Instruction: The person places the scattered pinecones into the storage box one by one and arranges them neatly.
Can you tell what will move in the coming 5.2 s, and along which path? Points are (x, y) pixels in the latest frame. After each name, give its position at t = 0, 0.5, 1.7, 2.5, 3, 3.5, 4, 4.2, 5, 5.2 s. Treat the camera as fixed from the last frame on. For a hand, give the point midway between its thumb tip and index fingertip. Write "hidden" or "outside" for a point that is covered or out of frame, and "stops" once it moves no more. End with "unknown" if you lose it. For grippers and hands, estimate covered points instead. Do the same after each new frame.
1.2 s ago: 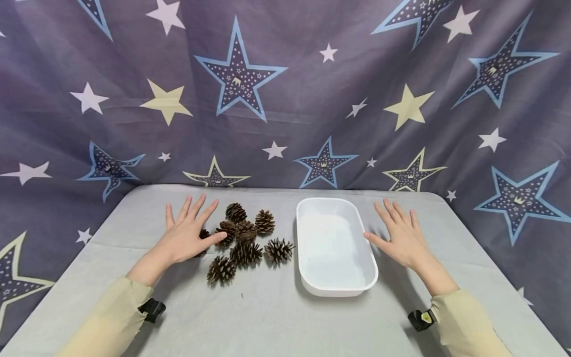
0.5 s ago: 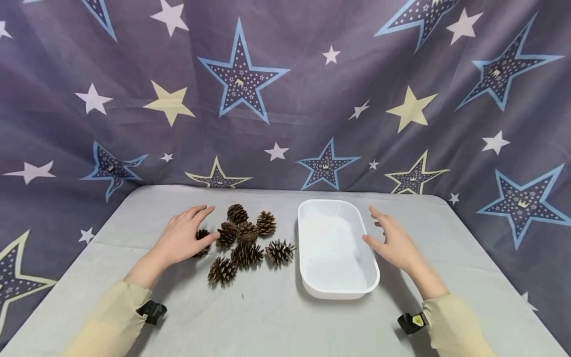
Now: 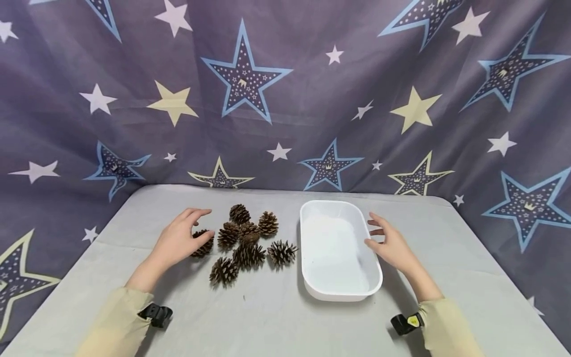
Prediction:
brown pinecone: (202, 244) (202, 244) (200, 239) (201, 232) (213, 226) (232, 220) (254, 216) (263, 216) (290, 213) (297, 214)
left hand: (208, 219) (204, 228) (200, 233) (203, 228) (215, 223) (232, 217) (256, 213) (265, 213) (292, 211) (298, 212)

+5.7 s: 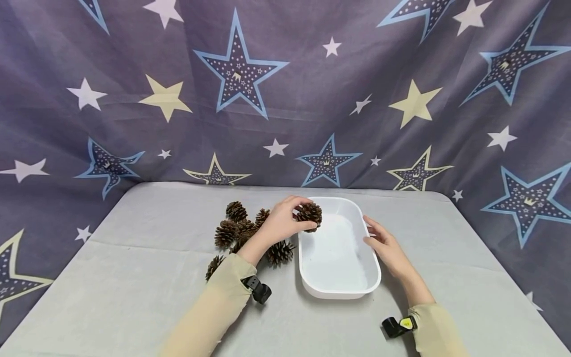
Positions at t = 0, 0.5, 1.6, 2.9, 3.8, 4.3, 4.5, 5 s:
brown pinecone: (308, 215) (316, 213) (334, 214) (337, 218) (336, 219) stops
left hand: (309, 212) (316, 209) (334, 212) (335, 215) stops

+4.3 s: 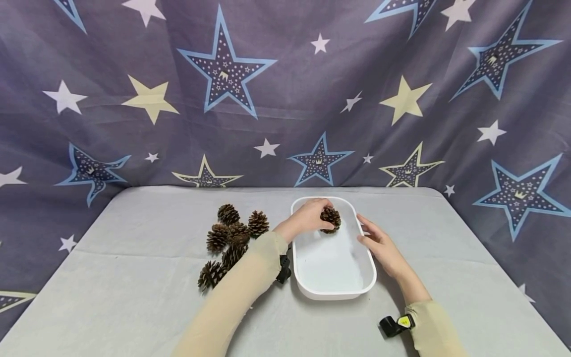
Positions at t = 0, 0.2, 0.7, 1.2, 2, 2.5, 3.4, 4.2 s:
left hand: (328, 215) (328, 215) (328, 217) (332, 215) (328, 216) (319, 216) (285, 226) (249, 237)

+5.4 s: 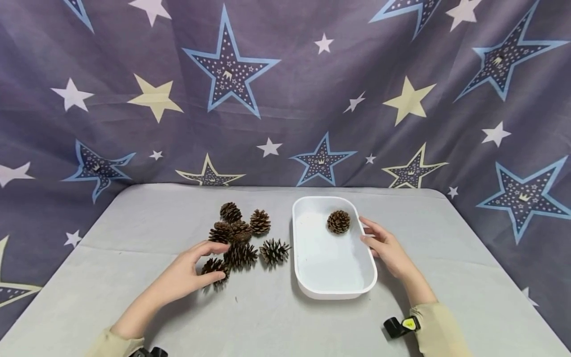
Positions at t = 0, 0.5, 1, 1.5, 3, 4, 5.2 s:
brown pinecone: (214, 271) (214, 271) (213, 269) (213, 270) (214, 257) (237, 236) (283, 217)
left hand: (223, 259) (222, 261) (221, 260) (220, 264) (219, 252) (243, 231) (286, 213)

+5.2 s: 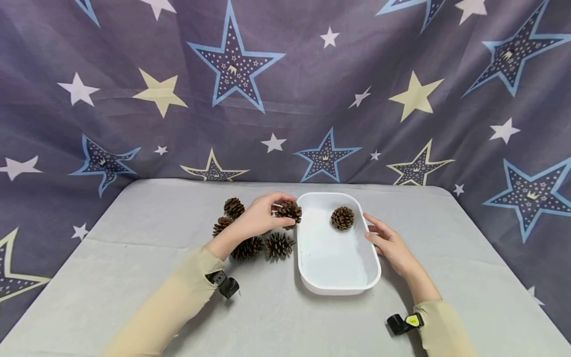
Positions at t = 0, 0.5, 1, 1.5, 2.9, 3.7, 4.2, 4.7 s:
brown pinecone: (287, 212) (305, 208) (313, 207) (318, 210) (319, 213) (315, 215) (312, 211) (312, 211)
left hand: (290, 209) (307, 205) (315, 206) (319, 210) (317, 213) (317, 210) (309, 207) (290, 214)

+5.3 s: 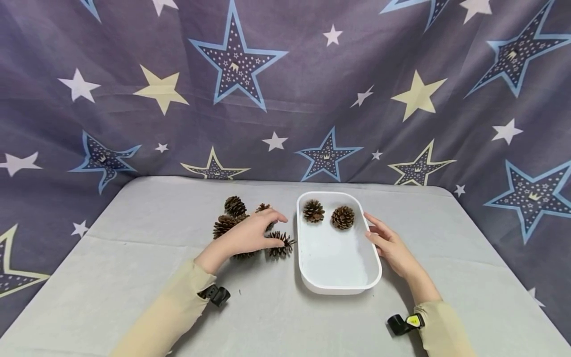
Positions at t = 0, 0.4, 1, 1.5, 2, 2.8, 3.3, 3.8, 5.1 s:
spiky brown pinecone: (280, 245) (280, 245) (281, 243) (280, 242) (279, 238) (279, 228) (289, 220) (301, 214) (334, 225)
left hand: (280, 230) (280, 239) (282, 241) (281, 241) (278, 236) (280, 226) (290, 218) (303, 212) (337, 224)

